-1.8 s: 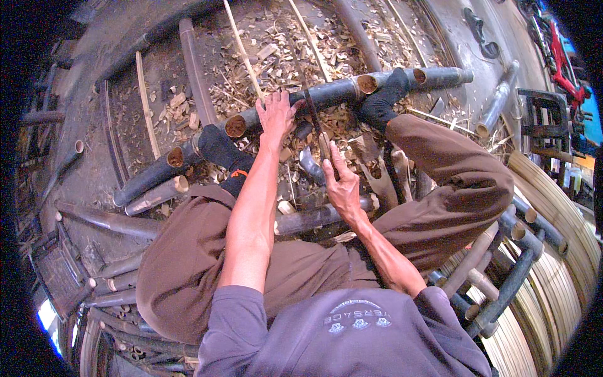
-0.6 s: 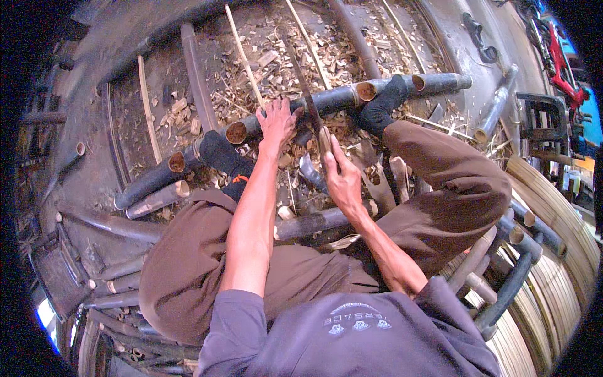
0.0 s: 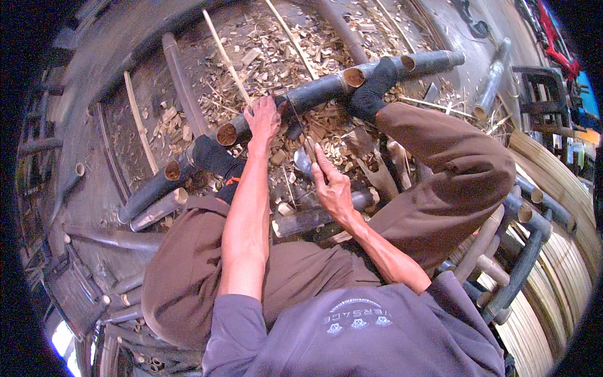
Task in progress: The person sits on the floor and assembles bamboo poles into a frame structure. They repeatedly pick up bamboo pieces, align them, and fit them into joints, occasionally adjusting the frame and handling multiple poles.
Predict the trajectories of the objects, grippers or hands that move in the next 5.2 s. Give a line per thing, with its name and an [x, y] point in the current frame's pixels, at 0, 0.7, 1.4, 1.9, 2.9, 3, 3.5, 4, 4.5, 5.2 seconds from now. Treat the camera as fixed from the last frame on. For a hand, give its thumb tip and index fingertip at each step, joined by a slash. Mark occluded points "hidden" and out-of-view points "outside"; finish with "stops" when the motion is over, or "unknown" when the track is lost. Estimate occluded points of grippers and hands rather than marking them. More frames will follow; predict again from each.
narrow hand saw with wooden handle: [298, 120] [303, 130] [295, 120] [299, 123] [472, 145] [459, 149] [461, 132] hidden hidden hidden
curved knife with black wrapped handle: [303, 163] [303, 163] [303, 163] [303, 163] [303, 163] [303, 163] [322, 139] [345, 109] [356, 87] [345, 83]
wooden club mallet: hidden hidden hidden hidden hidden hidden [399, 159] [468, 144] [584, 122] [452, 26]
left hand: [277, 110]/[270, 98] [273, 108]/[267, 96] [273, 112]/[267, 99] [274, 108]/[267, 98] [278, 122]/[268, 100] [291, 137]/[287, 113] [311, 191]/[317, 166] [363, 120]/[344, 93] [363, 86]/[340, 70] [348, 84]/[327, 71]
right hand: [316, 167]/[320, 144] [322, 173]/[324, 153] [309, 165]/[313, 141] [314, 170]/[318, 145] [466, 165]/[467, 156] [453, 161]/[455, 154] [406, 172]/[411, 159] [433, 169]/[441, 160] [593, 152]/[568, 115] [467, 69]/[456, 72]

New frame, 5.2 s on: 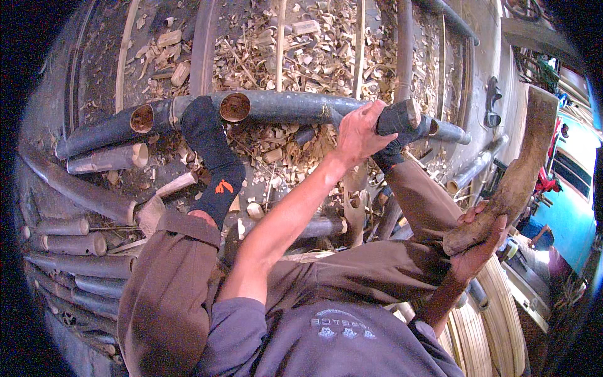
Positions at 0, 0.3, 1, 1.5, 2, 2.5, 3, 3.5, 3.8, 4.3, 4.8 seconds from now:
curved knife with black wrapped handle: [381, 120] [376, 99] [372, 93] [370, 102] [373, 119] [378, 109] [367, 89] [380, 91] [370, 88] [365, 130] [379, 119]
wooden club mallet: [516, 184] [554, 175] [417, 80] [448, 87] [487, 151] [495, 136] [425, 64] [534, 64] [421, 81] [457, 180] [458, 174]
left hand: [394, 134]/[386, 110] [391, 109]/[376, 91] [384, 105]/[368, 89] [383, 116]/[367, 98] [387, 136]/[379, 112] [390, 123]/[381, 97] [376, 102]/[358, 81] [388, 105]/[372, 86] [376, 97]/[359, 80] [375, 142]/[372, 122] [388, 136]/[386, 109]
right hand: [502, 220]/[490, 206] [528, 210]/[523, 198] [445, 116]/[458, 101] [431, 141]/[458, 117] [459, 184]/[481, 175] [470, 177]/[498, 170] [428, 121]/[451, 92] [511, 110]/[517, 108] [426, 138]/[441, 112] [437, 215]/[448, 198] [436, 209]/[445, 199]

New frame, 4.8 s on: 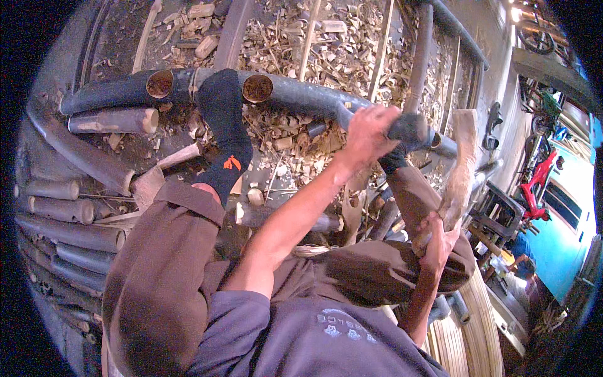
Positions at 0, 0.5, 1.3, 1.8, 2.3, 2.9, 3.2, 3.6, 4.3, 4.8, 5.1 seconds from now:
curved knife with black wrapped handle: [388, 124] [392, 132] [381, 101] [362, 64] [423, 135] [372, 64] [362, 66] [362, 64] [342, 57] [350, 62] [343, 58]
wooden club mallet: [460, 182] [461, 185] [443, 87] [504, 31] [497, 109] [541, 90] [401, 33] [425, 55] [494, 66] [404, 31] [500, 81]
left hand: [399, 139]/[401, 113] [401, 146]/[403, 122] [396, 114]/[383, 89] [378, 70]/[364, 58] [430, 146]/[428, 117] [384, 72]/[370, 61] [381, 75]/[369, 80] [383, 74]/[369, 69] [366, 54]/[352, 57] [371, 60]/[361, 69] [362, 58]/[354, 66]
right hand: [437, 212]/[445, 205] [435, 216]/[444, 209] [449, 131]/[454, 128] [470, 64]/[487, 59] [481, 142]/[483, 138] [513, 99]/[513, 96] [429, 63]/[433, 56] [423, 83]/[431, 66] [487, 51]/[499, 44] [389, 44]/[399, 23] [487, 102]/[499, 94]

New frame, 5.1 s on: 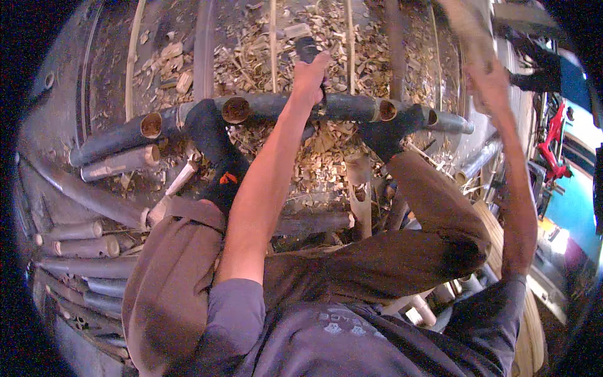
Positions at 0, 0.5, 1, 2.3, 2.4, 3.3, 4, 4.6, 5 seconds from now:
curved knife with black wrapped handle: [310, 58] [308, 62] [335, 9] [313, 61] [304, 62] [406, 153] [401, 123] [354, 117] [351, 120]
wooden club mallet: [471, 33] [327, 34] [469, 146] [337, 41] [318, 32] hidden hidden hidden hidden
left hand: [328, 53]/[323, 63] [323, 57]/[321, 62] [364, 25]/[341, 11] [332, 63]/[319, 57] [321, 63]/[310, 60] [400, 157]/[419, 150] [309, 77]/[290, 52] [286, 121]/[290, 86] [285, 119]/[290, 88]
right hand: [464, 59]/[475, 47] [347, 66]/[362, 46] [473, 168]/[488, 160] [335, 41]/[346, 21] [337, 45]/[343, 23] [487, 197]/[489, 188] [398, 125]/[391, 112] [346, 122]/[348, 116] [344, 124]/[347, 117]

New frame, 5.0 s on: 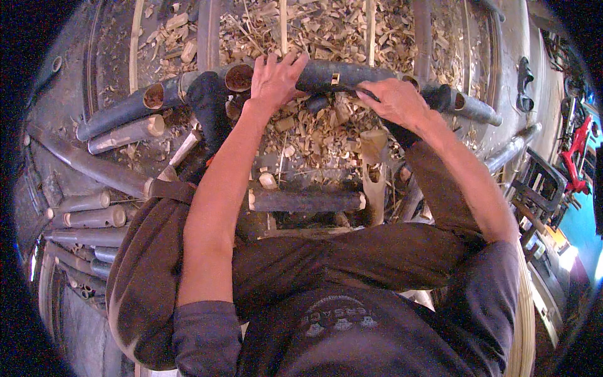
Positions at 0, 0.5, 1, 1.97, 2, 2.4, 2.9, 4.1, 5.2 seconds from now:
curved knife with black wrapped handle: [369, 94] [360, 98] [363, 115] [341, 108] [340, 106] [334, 114] [362, 105] [368, 82] [341, 107]
right hand: [362, 98]/[366, 90] [366, 98]/[359, 88] [355, 97]/[363, 94] [330, 95]/[337, 99] [330, 95]/[337, 98] [330, 92]/[328, 100] [351, 91]/[350, 93] [360, 81]/[368, 79] [322, 97]/[322, 102]

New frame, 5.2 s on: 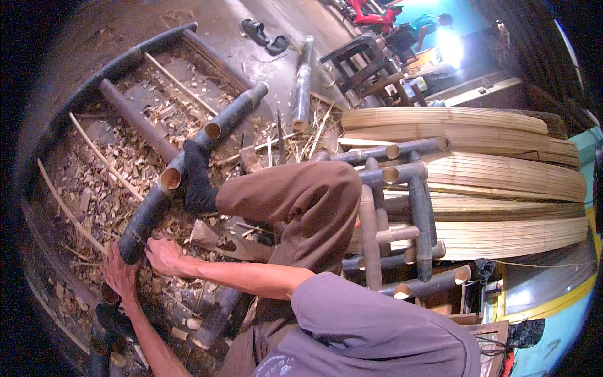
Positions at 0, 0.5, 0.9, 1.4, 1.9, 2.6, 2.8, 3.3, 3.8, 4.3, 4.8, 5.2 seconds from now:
curved knife with black wrapped handle: [153, 247] [156, 251] [166, 261] [190, 278] stops
ladder-like bamboo frame: [104, 174] [104, 174] [104, 174] [104, 174] [104, 174] [104, 174] [104, 174] [89, 179] [93, 178] [59, 209] [65, 235] [69, 219]
left hand: [137, 259]/[115, 236] [143, 258]/[119, 238] [144, 259]/[120, 239] [134, 263]/[110, 241] [135, 264]/[119, 244] [59, 299]/[47, 283] [109, 308]/[92, 292] [129, 300]/[113, 293] [128, 300]/[121, 297] [97, 313]/[87, 305] [111, 302]/[103, 301] outside
right hand: [149, 248]/[155, 249] [148, 243]/[153, 242] [165, 263]/[167, 258] [172, 263]/[168, 255] [177, 274]/[177, 271] [177, 255]/[177, 253] [172, 209]/[175, 210] [211, 132]/[215, 128] [202, 133]/[207, 127] [166, 160]/[173, 150] [184, 145]/[183, 139] [184, 144]/[183, 137]

